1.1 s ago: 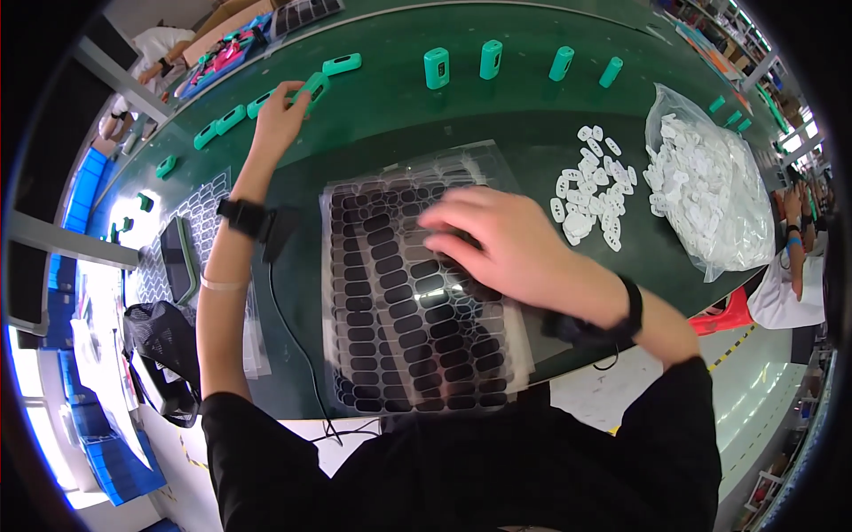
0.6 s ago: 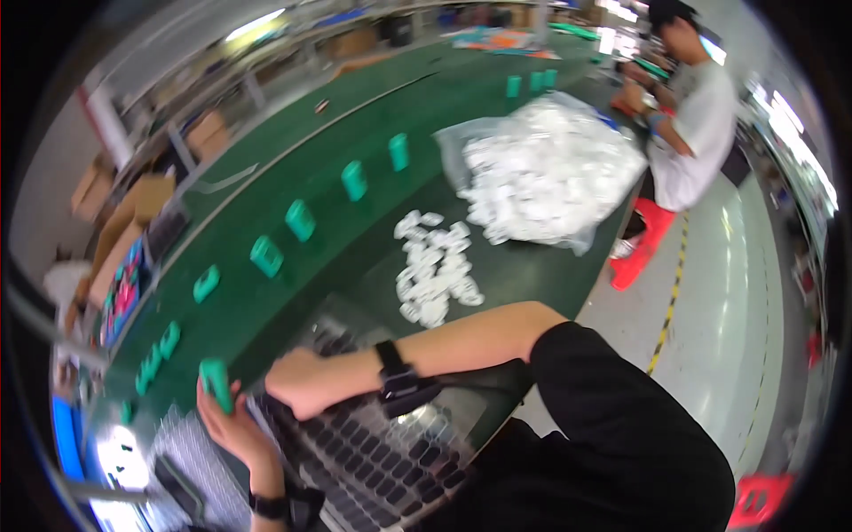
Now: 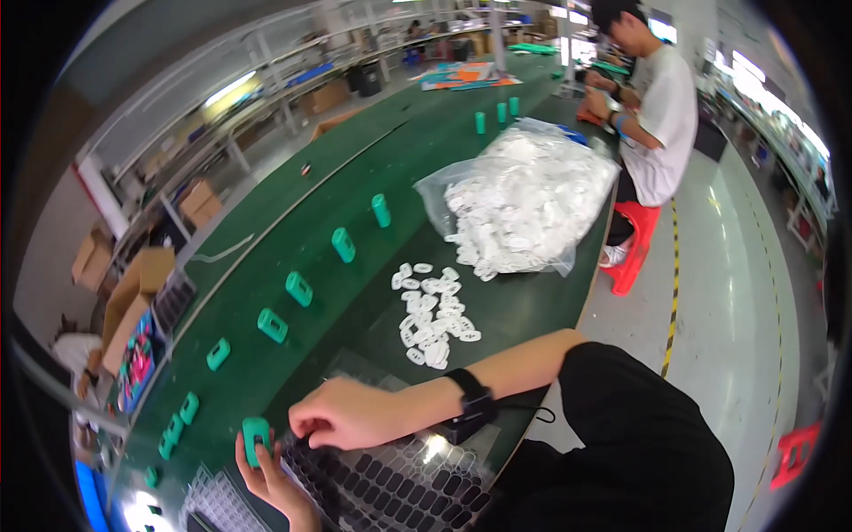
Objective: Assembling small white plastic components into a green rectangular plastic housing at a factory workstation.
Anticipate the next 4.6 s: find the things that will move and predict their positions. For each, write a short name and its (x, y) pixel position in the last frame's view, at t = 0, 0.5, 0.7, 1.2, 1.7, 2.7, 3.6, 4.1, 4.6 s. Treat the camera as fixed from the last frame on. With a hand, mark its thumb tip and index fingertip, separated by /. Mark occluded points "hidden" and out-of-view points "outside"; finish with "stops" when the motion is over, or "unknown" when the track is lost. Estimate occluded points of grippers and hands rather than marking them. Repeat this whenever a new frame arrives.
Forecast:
green rectangular plastic housing: (256, 439) (312, 438) (307, 433) (299, 437) (306, 443) (304, 450) (337, 433) (346, 432) (306, 446)
small white oval plastic insert: hidden hidden hidden hidden hidden hidden (322, 430) (340, 430) hidden
left hand: (257, 446)/(239, 431) (326, 450)/(298, 423) (323, 448)/(293, 420) (320, 449)/(286, 418) (314, 456)/(292, 428) (314, 458)/(295, 441) (354, 437)/(327, 420) (360, 437)/(335, 419) (318, 459)/(316, 442)
right hand: (314, 445)/(309, 436) (331, 435)/(321, 429) (322, 430)/(314, 427) (321, 430)/(314, 428) (328, 435)/(304, 424) (379, 290)/(394, 287) (330, 423)/(322, 419) (354, 416)/(339, 415) (316, 400)/(315, 406)

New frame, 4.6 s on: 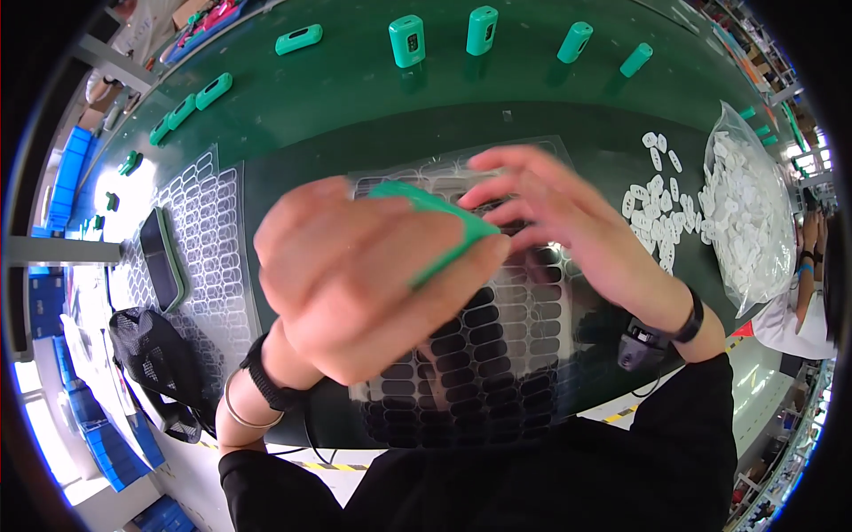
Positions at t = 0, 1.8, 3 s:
green rectangular plastic housing: (437, 229) (470, 218) (472, 260)
small white oval plastic insert: hidden (473, 336) (472, 259)
left hand: (432, 257)/(471, 241) (481, 252)/(471, 197) (469, 280)/(479, 231)
right hand: (519, 176)/(478, 172) (507, 326)/(501, 312) (543, 265)/(514, 258)

